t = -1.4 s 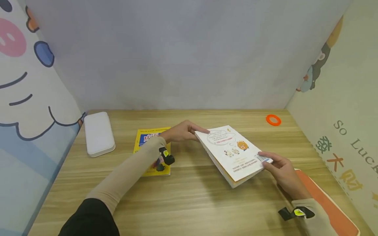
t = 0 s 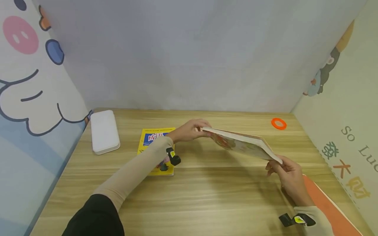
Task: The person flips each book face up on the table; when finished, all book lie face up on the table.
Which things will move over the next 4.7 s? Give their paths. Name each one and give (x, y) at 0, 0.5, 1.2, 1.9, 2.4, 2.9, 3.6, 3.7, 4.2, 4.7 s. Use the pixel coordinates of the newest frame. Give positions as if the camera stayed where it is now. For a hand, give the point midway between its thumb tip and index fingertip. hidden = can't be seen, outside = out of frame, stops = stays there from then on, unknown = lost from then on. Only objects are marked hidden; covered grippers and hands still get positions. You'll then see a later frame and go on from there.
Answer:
white and orange cartoon book: (242, 144) (243, 142) (242, 142) (243, 144) (242, 145) (238, 148) (235, 150) stops
left hand: (208, 135) (206, 134) (208, 133) (213, 123) (211, 127) (211, 130) (210, 132) (210, 132) (210, 136) (210, 137)
right hand: (261, 158) (262, 158) (261, 159) (265, 154) (263, 153) (259, 152) (255, 157) (254, 157) (251, 160) (249, 164)

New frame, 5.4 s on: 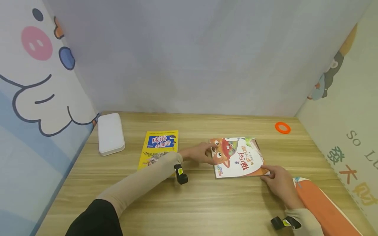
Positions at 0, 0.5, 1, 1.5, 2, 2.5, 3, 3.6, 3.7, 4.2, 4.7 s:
white and orange cartoon book: (238, 157) (236, 157) (237, 155) (236, 154) (235, 154) (233, 154) (233, 154) (231, 157) (231, 157) (230, 157) (228, 156)
left hand: (213, 152) (216, 169) (211, 166) (204, 150) (204, 141) (204, 138) (204, 141) (205, 137) (206, 136) (205, 135) (204, 134)
right hand: (254, 169) (256, 168) (253, 172) (243, 177) (231, 179) (240, 169) (255, 166) (246, 174) (246, 175) (244, 176) (242, 175)

